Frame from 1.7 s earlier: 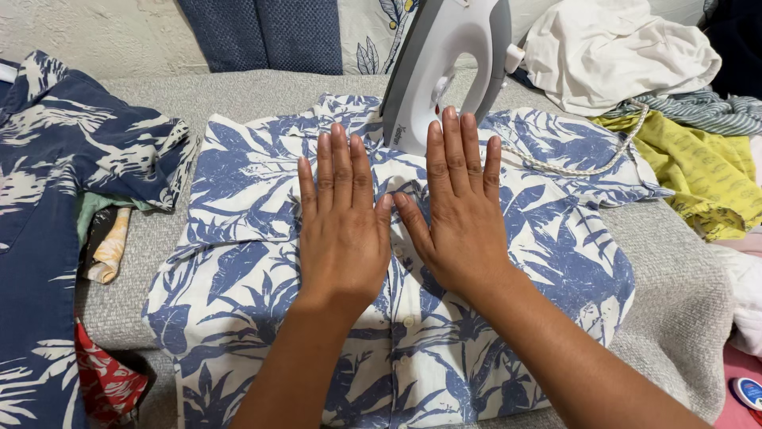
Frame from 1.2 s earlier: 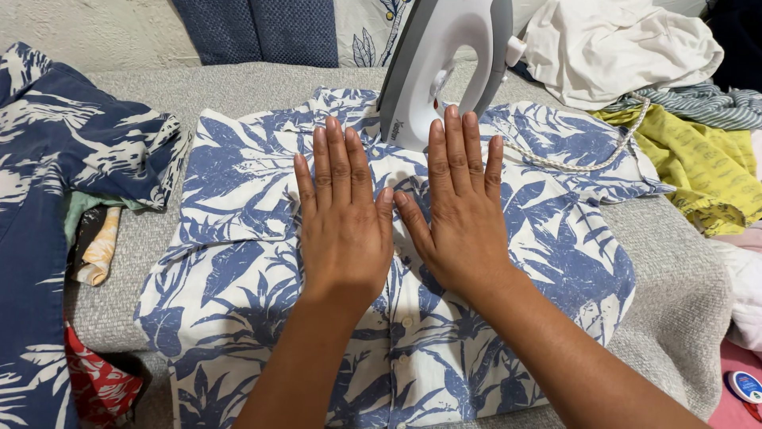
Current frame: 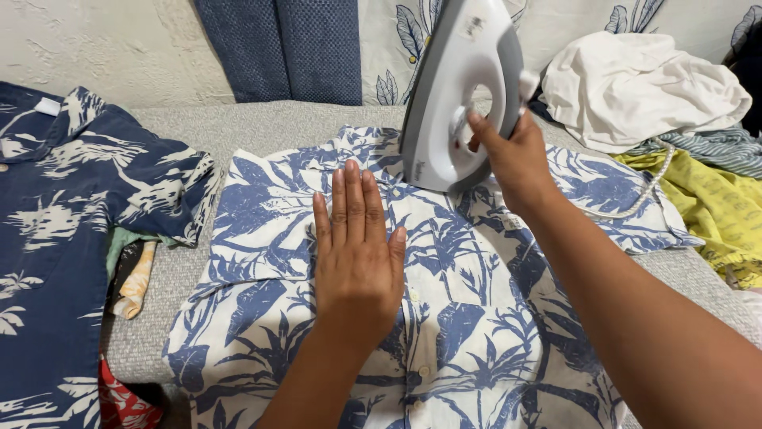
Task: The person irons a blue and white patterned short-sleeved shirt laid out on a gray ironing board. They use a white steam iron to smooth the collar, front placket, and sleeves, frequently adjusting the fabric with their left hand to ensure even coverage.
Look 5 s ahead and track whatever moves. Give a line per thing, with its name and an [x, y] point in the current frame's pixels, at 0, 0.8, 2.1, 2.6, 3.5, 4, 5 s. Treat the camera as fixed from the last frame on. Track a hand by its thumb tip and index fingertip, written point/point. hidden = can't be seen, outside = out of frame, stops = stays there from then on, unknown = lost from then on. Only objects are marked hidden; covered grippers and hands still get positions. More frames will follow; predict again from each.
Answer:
white and gray steam iron: [462, 98] [495, 198] [503, 193] [511, 201] [507, 208] [514, 188] [516, 187]
left hand: [399, 229]/[362, 173] [475, 180]/[465, 159] [485, 192]/[482, 173] [477, 193]/[484, 184] [483, 210]/[481, 175] [500, 191]/[494, 155] [509, 193]/[488, 161]
right hand: [470, 117]/[480, 113] [469, 166]/[500, 153] [502, 158]/[505, 131] [504, 167]/[499, 142] [491, 173]/[502, 143] [510, 149]/[517, 118] [508, 148]/[522, 116]

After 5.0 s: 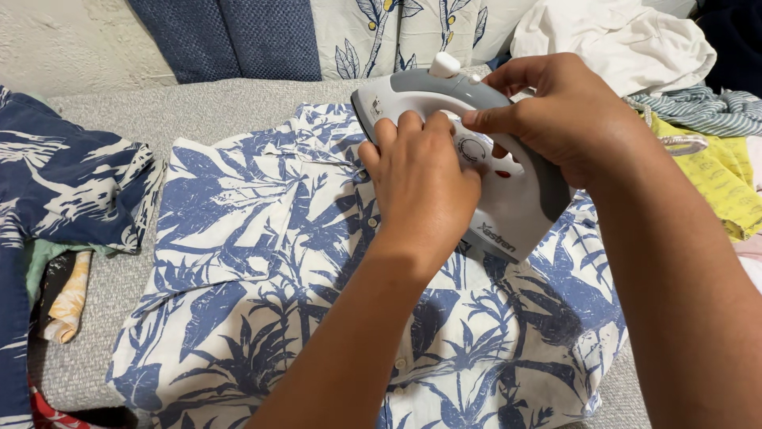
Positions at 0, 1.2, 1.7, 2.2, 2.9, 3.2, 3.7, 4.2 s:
white and gray steam iron: [479, 164] [428, 142] [459, 163] [480, 172] [567, 200] [513, 202] [488, 161] [469, 201]
left hand: [473, 171]/[449, 139] [422, 47]/[416, 82] [457, 69]/[443, 104] [495, 92]/[482, 117] [425, 87]/[437, 83] [384, 188]/[393, 191] [372, 213]/[379, 186] [341, 199]/[351, 169]
right hand: [469, 123]/[481, 89] [665, 77]/[675, 91] unknown

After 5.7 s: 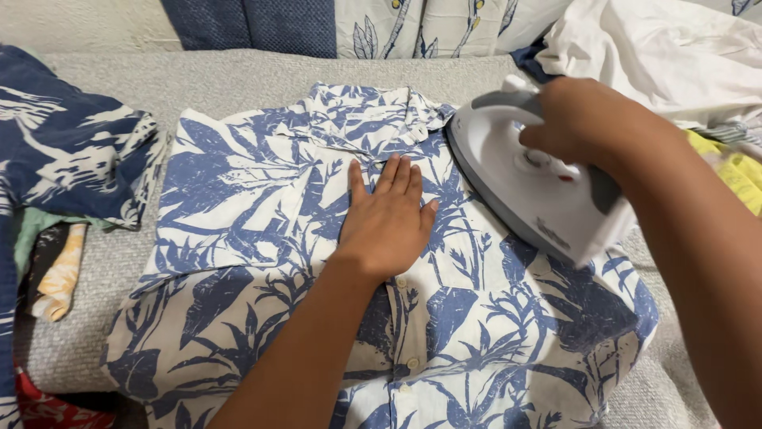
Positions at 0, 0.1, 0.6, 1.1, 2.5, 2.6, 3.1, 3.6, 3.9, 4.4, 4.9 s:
white and gray steam iron: [538, 173] [542, 177] [520, 142] [565, 253] [519, 208] [512, 204] [506, 122] [545, 202] [552, 171] [506, 124] [497, 121]
left hand: [430, 203]/[413, 168] [430, 203]/[414, 168] [423, 208]/[413, 172] [380, 197]/[383, 157] [373, 191]/[376, 158] [373, 191]/[376, 157] [380, 194]/[384, 157] [387, 193]/[383, 150] [388, 171]/[389, 156] [386, 173]/[389, 164] [378, 167]/[380, 155]
right hand: [527, 139]/[550, 133] [533, 144]/[553, 133] [510, 106]/[535, 105] [561, 223]/[584, 209] [498, 195]/[529, 144] [486, 181]/[528, 136] [478, 91]/[521, 76] [519, 164]/[559, 148] [526, 140]/[572, 126] [479, 97]/[520, 88] [468, 92]/[507, 82]

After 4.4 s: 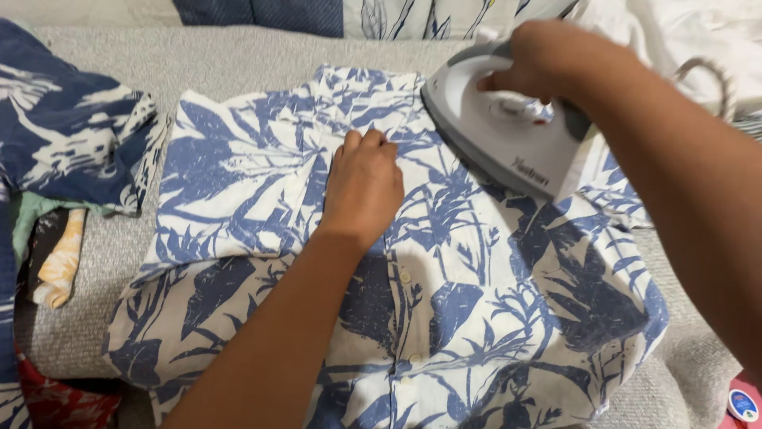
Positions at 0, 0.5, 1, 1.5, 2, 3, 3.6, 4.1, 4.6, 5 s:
white and gray steam iron: [512, 119] [502, 117] [515, 126] [489, 116] [491, 166] [497, 126] [529, 167] [500, 117] [515, 121] [516, 131]
left hand: [389, 169]/[393, 159] [381, 162]/[384, 150] [378, 159]/[384, 147] [373, 153]/[375, 154] [365, 153]/[364, 159] [370, 155]/[373, 147] [382, 162]/[383, 152] [384, 160]/[386, 149] [379, 156]/[387, 145] [378, 159]/[385, 147]
right hand: [484, 92]/[526, 82] [473, 86]/[513, 77] [482, 101]/[526, 83] [462, 93]/[496, 64] [461, 141]/[494, 106] [475, 94]/[501, 80] [502, 132]/[543, 112] [478, 89]/[520, 92] [492, 95]/[536, 98] [492, 101]/[523, 94]

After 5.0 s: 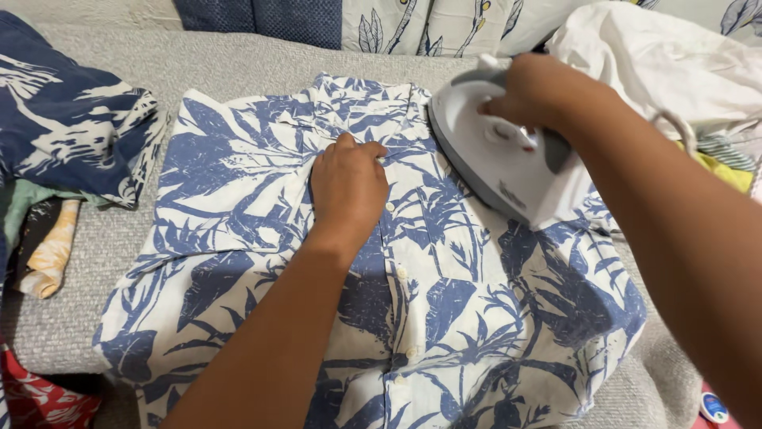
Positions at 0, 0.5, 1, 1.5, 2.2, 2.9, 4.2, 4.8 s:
white and gray steam iron: [506, 143] [550, 258] [503, 202] [529, 220] [501, 136] [575, 236] [507, 246] [512, 179]
left hand: [373, 162]/[380, 151] [361, 151]/[367, 141] [351, 146]/[361, 131] [371, 156]/[387, 158] [416, 195]/[407, 168] [432, 262]/[412, 197] [367, 204]/[352, 171] [386, 208]/[369, 170]
right hand: [484, 113]/[514, 108] [526, 222]/[561, 205] [477, 164]/[516, 148] [514, 181]/[547, 171] [485, 104]/[509, 98] [556, 219]/[605, 180] [484, 208]/[523, 191] [492, 142]/[527, 133]

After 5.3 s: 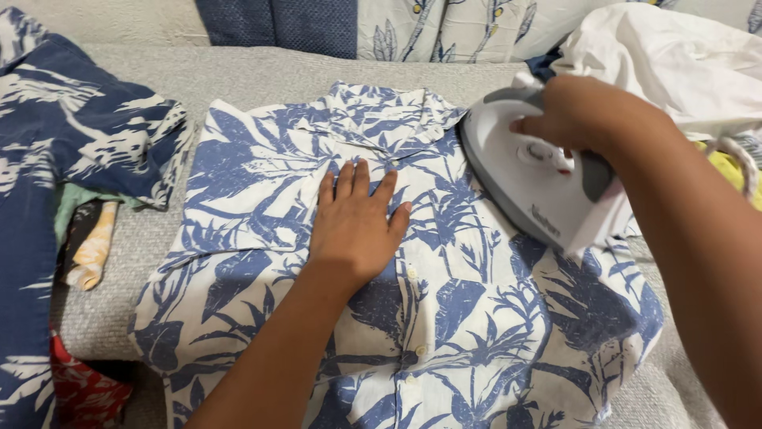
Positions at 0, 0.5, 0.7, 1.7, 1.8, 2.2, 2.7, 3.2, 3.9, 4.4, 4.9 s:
white and gray steam iron: [538, 164] [548, 195] [543, 186] [548, 180] [557, 174] [578, 62] [553, 52] [563, 54] [565, 45] stops
white shirt with blue leaf print: [405, 256] [405, 256] [405, 256] [405, 256] [405, 256] [405, 256] [405, 256] [405, 256] [405, 256] [420, 265] [417, 261]
left hand: [405, 206]/[388, 172] [404, 209]/[387, 171] [401, 207]/[386, 173] [390, 204]/[383, 175] [390, 204]/[383, 175] [392, 202]/[385, 171] [393, 197]/[387, 166] [396, 197]/[388, 167] [383, 358]/[379, 256] [378, 364]/[387, 258] [280, 262]/[232, 213]
right hand: [514, 132]/[555, 138] [525, 155]/[566, 147] [516, 153]/[563, 151] [529, 145]/[559, 140] [536, 138]/[566, 131] [582, 43]/[605, 30] [581, 39]/[611, 9] [584, 55]/[608, 43] [520, 353]/[522, 251] [533, 354]/[525, 245] [593, 245]/[656, 230]

